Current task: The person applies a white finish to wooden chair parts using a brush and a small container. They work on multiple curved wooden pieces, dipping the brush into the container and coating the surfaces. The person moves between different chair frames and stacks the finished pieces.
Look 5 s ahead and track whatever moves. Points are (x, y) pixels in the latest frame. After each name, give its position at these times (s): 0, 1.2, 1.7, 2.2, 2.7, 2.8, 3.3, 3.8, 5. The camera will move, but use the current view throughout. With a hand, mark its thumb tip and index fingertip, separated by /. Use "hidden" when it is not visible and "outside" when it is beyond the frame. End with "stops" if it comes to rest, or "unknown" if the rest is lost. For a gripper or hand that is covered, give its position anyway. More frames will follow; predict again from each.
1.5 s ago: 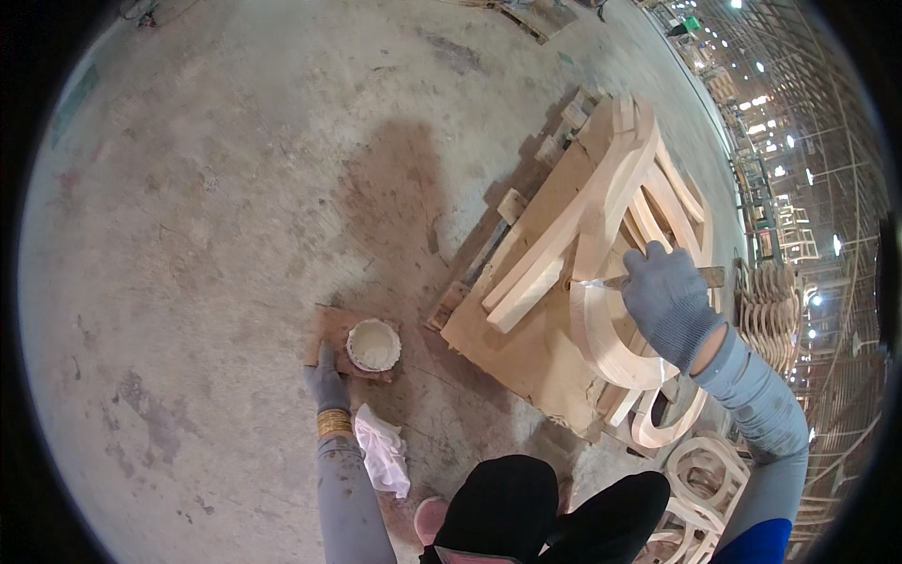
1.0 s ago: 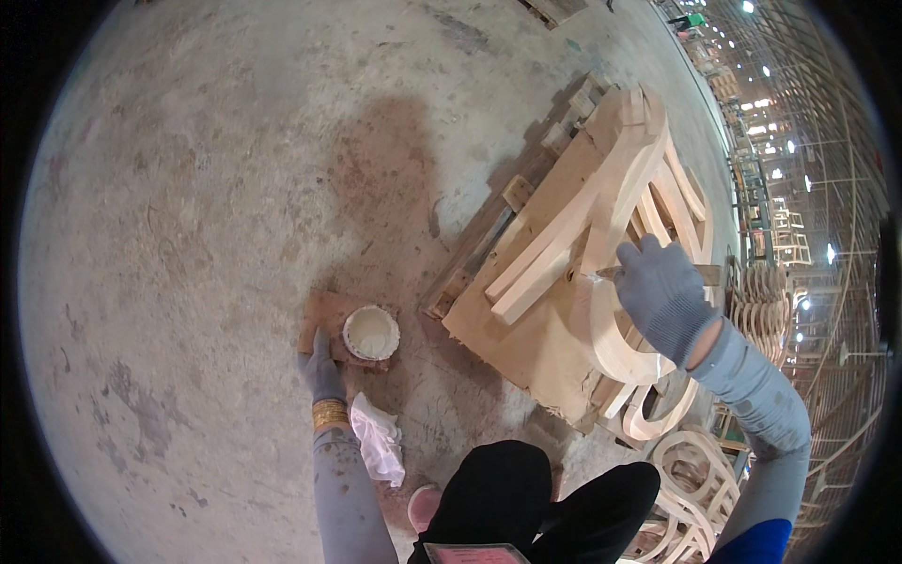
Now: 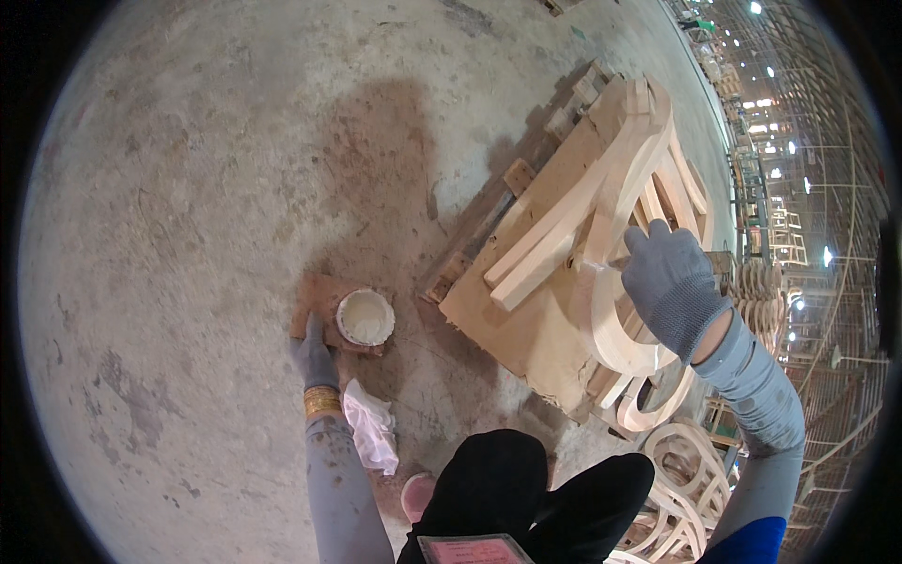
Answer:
small white finish container on a wooden board: (357, 317) (347, 316) (349, 316) (353, 316) (348, 316) (347, 316) (337, 311) stops
small wooden-handled brush: (620, 264) (628, 280) (632, 275) (630, 272) (629, 276) (639, 285) (602, 298) stops
left hand: (313, 314)/(310, 304) (306, 310)/(305, 301) (306, 309)/(305, 302) (310, 311)/(307, 303) (308, 309)/(306, 300) (310, 308)/(307, 298) (304, 301)/(305, 292) stops
right hand: (638, 280)/(639, 278) (656, 310)/(646, 285) (659, 300)/(650, 281) (642, 291)/(644, 288) (649, 289)/(644, 277) (666, 302)/(656, 288) (612, 326)/(612, 311) (612, 324)/(613, 310) (604, 320)/(606, 314)

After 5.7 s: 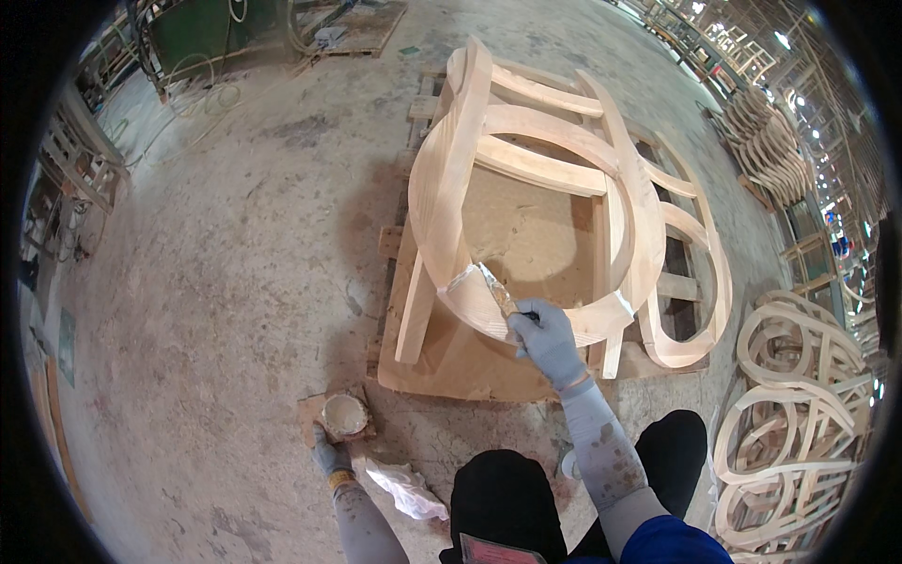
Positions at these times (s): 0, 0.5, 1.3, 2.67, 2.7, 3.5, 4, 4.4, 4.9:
small white finish container on a wooden board: (341, 416) (341, 416) (341, 414) (357, 389) (365, 381) (664, 272) (506, 156) (471, 121) (475, 52)
small wooden-handled brush: (503, 299) (495, 309) (488, 317) (683, 314) (676, 311) (751, 297) (645, 211) (643, 93) (563, 68)
left hand: (312, 421)/(315, 413) (311, 420)/(314, 412) (312, 419)/(317, 411) (307, 406)/(319, 382) (317, 399)/(328, 374) (666, 247)/(604, 249) (396, 91)/(395, 120) (381, 67)/(361, 99) (422, 12)/(418, 36)
right hand: (515, 319)/(512, 315) (506, 333)/(494, 309) (496, 340)/(488, 318) (701, 337)/(692, 314) (694, 334)/(685, 312) (770, 318)/(758, 289) (699, 240)/(678, 233) (702, 120)/(664, 110) (599, 80)/(585, 86)

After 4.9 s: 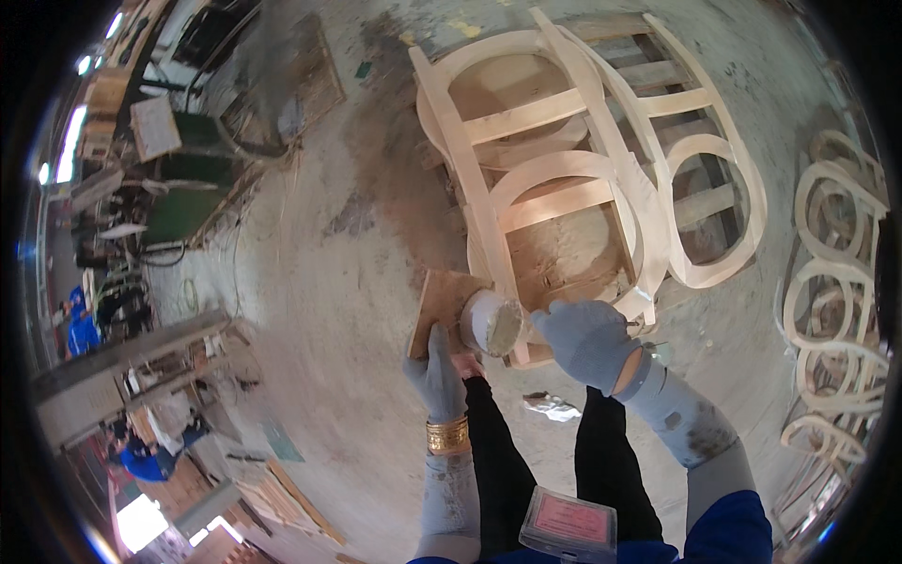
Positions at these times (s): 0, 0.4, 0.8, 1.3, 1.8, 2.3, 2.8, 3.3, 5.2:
small white finish container on a wooden board: (478, 319) (436, 277) (446, 217) (418, 221) (409, 237) (400, 239) (398, 240) (392, 242) (467, 231)
small wooden-handled brush: (530, 320) (494, 296) (506, 241) (502, 219) (503, 220) (507, 223) (501, 224) (509, 221) (560, 268)
left hand: (437, 328)/(440, 318) (391, 275)/(393, 267) (409, 212)/(409, 204) (379, 219)/(375, 218) (370, 237)/(363, 236) (363, 239)/(355, 239) (361, 241)/(355, 240) (354, 243)/(346, 242) (423, 225)/(410, 219)
right hand: (551, 334)/(546, 324) (508, 317)/(500, 296) (519, 265)/(519, 248) (510, 239)/(509, 226) (511, 244)/(510, 228) (517, 239)/(511, 240) (507, 235)/(503, 245) (525, 247)/(521, 233) (579, 289)/(577, 272)

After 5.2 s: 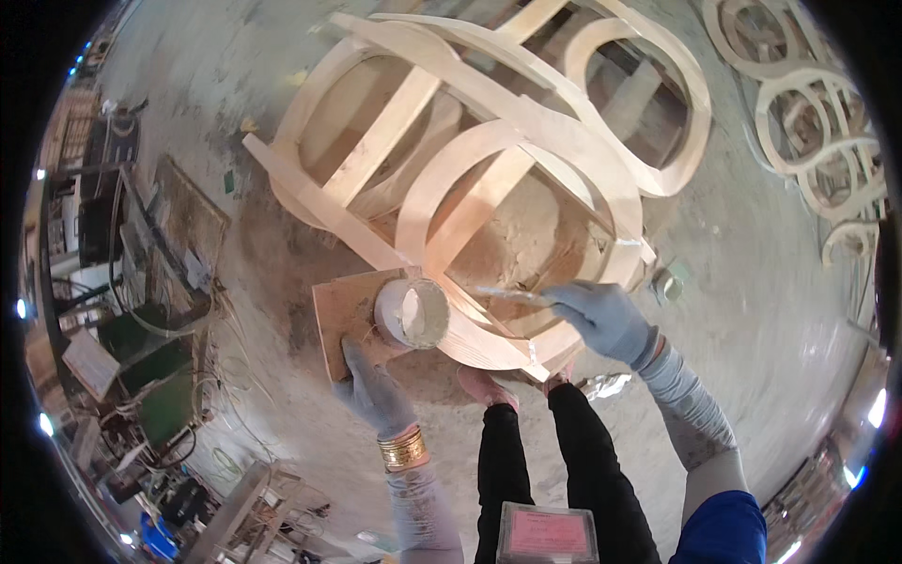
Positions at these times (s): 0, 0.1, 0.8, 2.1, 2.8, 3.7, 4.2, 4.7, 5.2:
small white finish container on a wooden board: (395, 314) (406, 314) (460, 445) (652, 352) (696, 365) (696, 393) (697, 487) (727, 499) (742, 490)
small wooden-handled brush: (524, 296) (536, 304) (612, 426) (690, 365) (716, 395) (711, 425) (704, 516) (720, 524) (730, 517)
wooden chair back frame with round opening: (440, 172) (440, 172) (440, 172) (440, 172) (451, 169) (394, 265) (263, 346) outside (855, 332)
left hand: (340, 347)/(331, 337) (359, 345)/(343, 333) (422, 458)/(412, 444) (627, 370)/(620, 342) (598, 156)/(561, 170) (502, 283)/(480, 227) unknown
right hand: (561, 308)/(547, 289) (570, 323)/(560, 304) (618, 444)/(613, 430) (668, 384)/(663, 381) (702, 398)/(702, 395) (699, 424)/(695, 420) (693, 513)/(693, 509) (715, 519)/(714, 518) (731, 510)/(730, 509)

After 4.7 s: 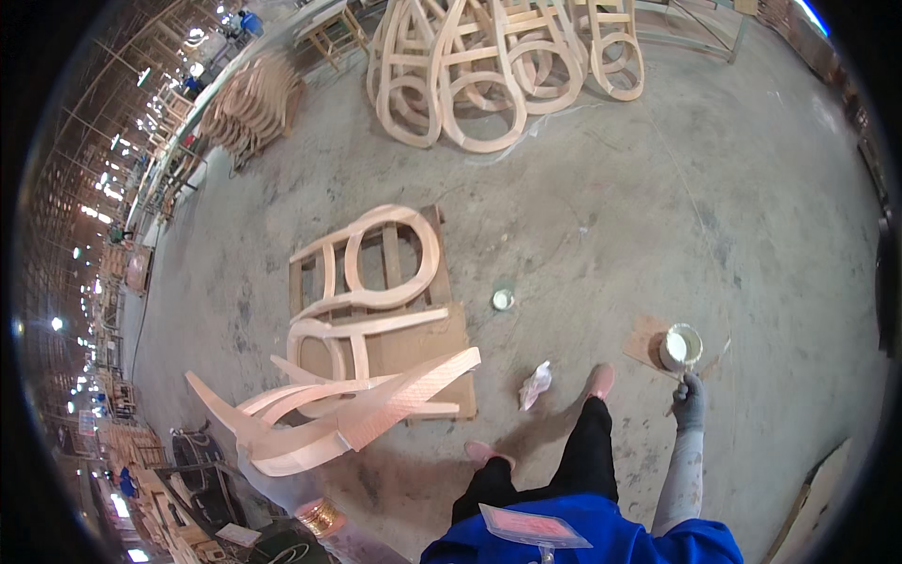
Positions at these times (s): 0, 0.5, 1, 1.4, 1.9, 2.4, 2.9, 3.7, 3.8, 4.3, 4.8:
small white finish container on a wooden board: (674, 348) (737, 308) (750, 290) (749, 274) (748, 301) (716, 267) (660, 209) (639, 210) (640, 209) (643, 211) (652, 207)
small wooden-handled brush: (709, 367) (762, 334) (773, 310) (773, 283) (768, 308) (735, 275) (684, 209) (661, 208) (660, 211) (667, 224) (669, 224)
wooden chair back frame with round opening: (310, 399) (475, 193) (580, 126) (589, 156) (584, 195) (568, 225) (619, 242) stops
left hand: (284, 441)/(244, 439) (440, 225)/(423, 218) (558, 153)/(569, 150) (589, 200)/(590, 196) (588, 246)/(585, 245) (574, 286)/(576, 299) (629, 220)/(628, 223) (623, 212)/(620, 211) (624, 213)/(622, 210) (621, 217)/(619, 209) (631, 217)/(628, 209)
right hand: (688, 371)/(690, 371) (749, 331)/(750, 332) (761, 310)/(761, 310) (762, 288)/(762, 288) (759, 311)/(759, 311) (727, 279)/(728, 280) (678, 218)/(675, 218) (674, 219)/(671, 212) (673, 221)/(671, 216) (681, 230)/(678, 222) (681, 233)/(672, 221)

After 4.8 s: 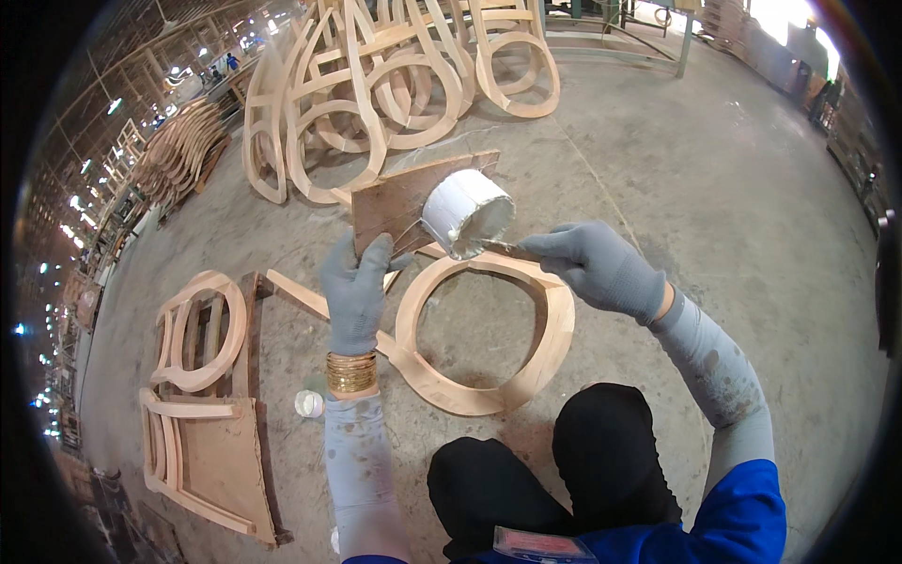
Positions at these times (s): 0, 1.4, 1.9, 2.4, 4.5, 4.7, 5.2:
small white finish container on a wooden board: (451, 211) (515, 283) (517, 284) (496, 301) (500, 342) stops
small wooden-handled brush: (510, 250) (565, 276) (575, 290) (569, 290) (567, 302) (558, 296) (570, 292)
left hand: (382, 241)/(386, 225) (492, 293)/(492, 298) (497, 293)/(497, 298) (471, 312)/(469, 312) (497, 377)/(483, 368) stops
right hand: (551, 270)/(521, 243) (588, 274)/(575, 269) (595, 290)/(583, 284) (594, 288)/(579, 283) (587, 303)/(575, 299) (580, 297)/(567, 293) (594, 293)/(579, 287)

